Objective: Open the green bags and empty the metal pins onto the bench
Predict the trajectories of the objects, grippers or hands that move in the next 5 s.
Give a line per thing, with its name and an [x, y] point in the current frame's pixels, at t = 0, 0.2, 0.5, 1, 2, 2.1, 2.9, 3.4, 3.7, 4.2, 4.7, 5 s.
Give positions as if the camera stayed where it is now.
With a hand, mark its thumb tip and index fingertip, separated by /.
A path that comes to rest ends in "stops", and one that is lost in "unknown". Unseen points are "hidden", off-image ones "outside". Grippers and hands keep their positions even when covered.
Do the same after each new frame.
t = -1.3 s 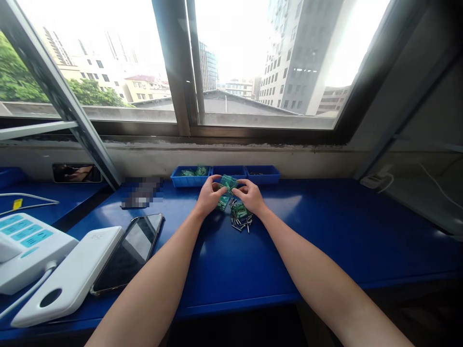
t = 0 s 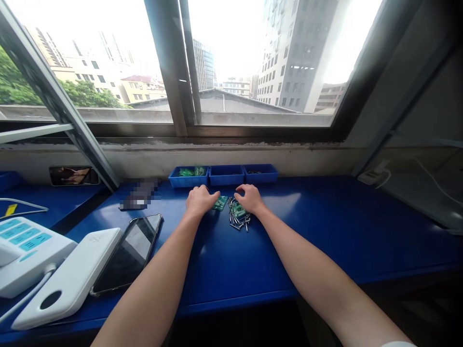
green bags: [220, 202] [221, 203] [217, 200] [228, 188] [212, 184] [201, 181] [183, 168] hidden hidden hidden hidden hidden
green bags: [238, 209] [238, 209] [238, 209] [238, 209] [238, 209] [238, 209] [238, 209] [238, 209] [239, 208] [236, 199] [232, 192] [231, 185]
left hand: [218, 192]/[209, 193] [221, 194]/[210, 196] [224, 199]/[213, 196] [229, 194]/[230, 187] [211, 184]/[210, 181] [200, 182]/[200, 179] [185, 170]/[187, 164] [219, 194]/[221, 192] [228, 204]/[232, 194] [232, 203]/[233, 191] [227, 193]/[228, 193] [227, 189]/[227, 186]
right hand: [235, 194]/[235, 192] [235, 194]/[235, 194] [234, 195]/[234, 194] [231, 189]/[234, 189] [234, 187]/[235, 186] [233, 190]/[233, 188] [233, 192]/[231, 193] [238, 211]/[240, 199] [239, 214]/[238, 202] [237, 203]/[238, 193] [231, 194]/[235, 194] [234, 187]/[236, 181]

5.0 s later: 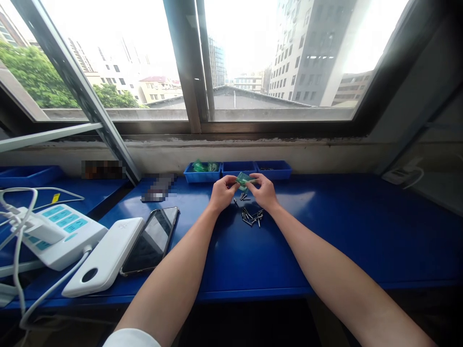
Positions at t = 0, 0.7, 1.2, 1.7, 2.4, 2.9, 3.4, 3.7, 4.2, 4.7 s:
green bags: [243, 180] [202, 154] [198, 164] hidden hidden hidden hidden hidden hidden hidden
pile of metal pins: [252, 216] [252, 216] [252, 216] [247, 210] [236, 201] [241, 204] [242, 203] [244, 202] stops
left hand: [240, 184]/[239, 181] [200, 156]/[201, 154] [218, 164]/[219, 163] [229, 188]/[231, 188] [235, 187]/[236, 185] [244, 188]/[238, 178] [246, 187]/[241, 181] [246, 187]/[247, 187] [244, 184]/[246, 183] [242, 185]/[246, 184]
right hand: [247, 182]/[248, 177] [251, 185]/[250, 181] [244, 191]/[246, 183] [246, 227]/[244, 193] [230, 200]/[231, 193] [238, 196]/[242, 195] [243, 196]/[238, 194] [244, 192]/[238, 189] [244, 186]/[241, 185] [243, 180]/[245, 183]

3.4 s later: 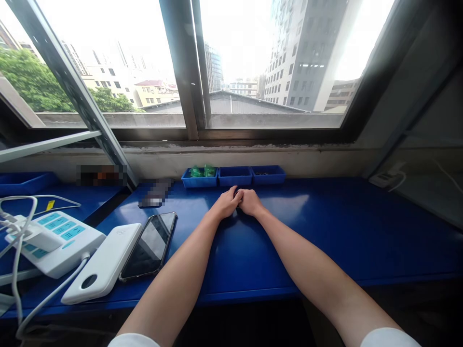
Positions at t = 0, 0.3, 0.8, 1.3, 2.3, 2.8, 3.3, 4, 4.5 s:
left hand: [242, 192]/[238, 186] [243, 192]/[243, 192] [240, 189]/[243, 189] [239, 190]/[243, 189] [228, 190]/[228, 187] [233, 197]/[229, 197] [235, 195]/[234, 196] [236, 193]/[240, 190] [241, 193]/[243, 193]
right hand: [240, 201]/[235, 199] [241, 197]/[235, 194] [241, 191]/[238, 190] [239, 185]/[242, 188] [244, 178]/[242, 170] [242, 190]/[243, 182] [241, 196]/[238, 192] [246, 188]/[244, 192] [242, 187]/[243, 190]

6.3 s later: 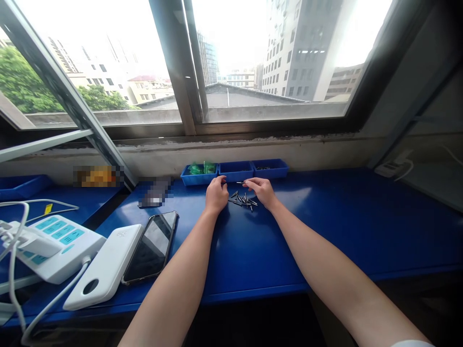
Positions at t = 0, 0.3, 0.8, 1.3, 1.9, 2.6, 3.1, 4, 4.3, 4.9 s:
left hand: [225, 184]/[227, 177] [224, 180]/[226, 184] [235, 187]/[238, 189] [232, 185]/[234, 182] [227, 191]/[229, 189] [233, 193]/[232, 193] [233, 193]/[233, 195] [236, 188]/[238, 191] [236, 187]/[238, 189] [229, 188]/[230, 188]
right hand: [247, 182]/[244, 183] [249, 185]/[245, 186] [247, 189]/[242, 188] [247, 186]/[244, 184] [258, 173]/[257, 164] [243, 190]/[242, 187] [241, 193]/[240, 194] [240, 190]/[239, 193] [241, 187]/[240, 193] [242, 178]/[240, 174]

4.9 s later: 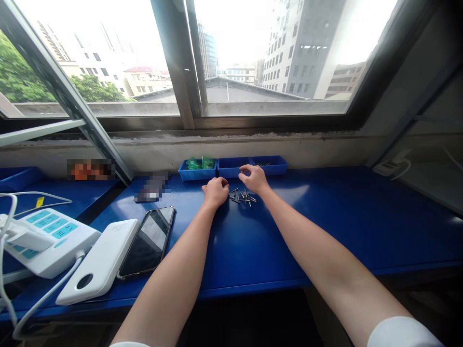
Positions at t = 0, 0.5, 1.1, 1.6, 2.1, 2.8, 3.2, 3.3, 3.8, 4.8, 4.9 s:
left hand: [228, 184]/[228, 184] [232, 192]/[232, 192] [229, 191]/[231, 190] [230, 191]/[232, 190] [232, 187]/[235, 189] [235, 181]/[236, 183] [232, 181]/[235, 184] [232, 179]/[235, 178] [215, 179]/[216, 175] [218, 191]/[221, 188] [218, 192]/[222, 189]
right hand: [241, 175]/[239, 171] [241, 174]/[241, 165] [234, 190]/[232, 189] [236, 192]/[233, 191] [237, 185]/[233, 184] [239, 178]/[238, 186] [236, 180]/[236, 182] [238, 178]/[237, 180] [242, 180]/[238, 174] [239, 176]/[236, 167] [239, 176]/[237, 166]

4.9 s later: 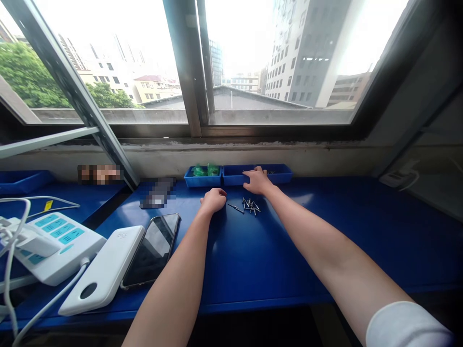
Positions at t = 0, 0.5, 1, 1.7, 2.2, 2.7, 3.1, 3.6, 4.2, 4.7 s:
metal pin: [235, 207] [238, 208] [240, 191] [243, 188] [243, 189] hidden hidden hidden hidden hidden
left hand: [223, 199]/[227, 196] [234, 209]/[235, 205] [239, 191]/[240, 192] [238, 190]/[242, 189] [238, 189]/[243, 189] [230, 190]/[234, 188] [233, 195]/[236, 195] [234, 195]/[238, 197] [234, 196]/[238, 197] [242, 192]/[243, 191]
right hand: [244, 183]/[242, 173] [250, 189]/[247, 185] [243, 193]/[241, 194] [247, 190]/[245, 189] [248, 190]/[245, 188] [254, 183]/[257, 172] [256, 185]/[269, 170] [241, 197]/[246, 193] [242, 196]/[242, 198] [245, 186]/[244, 193]

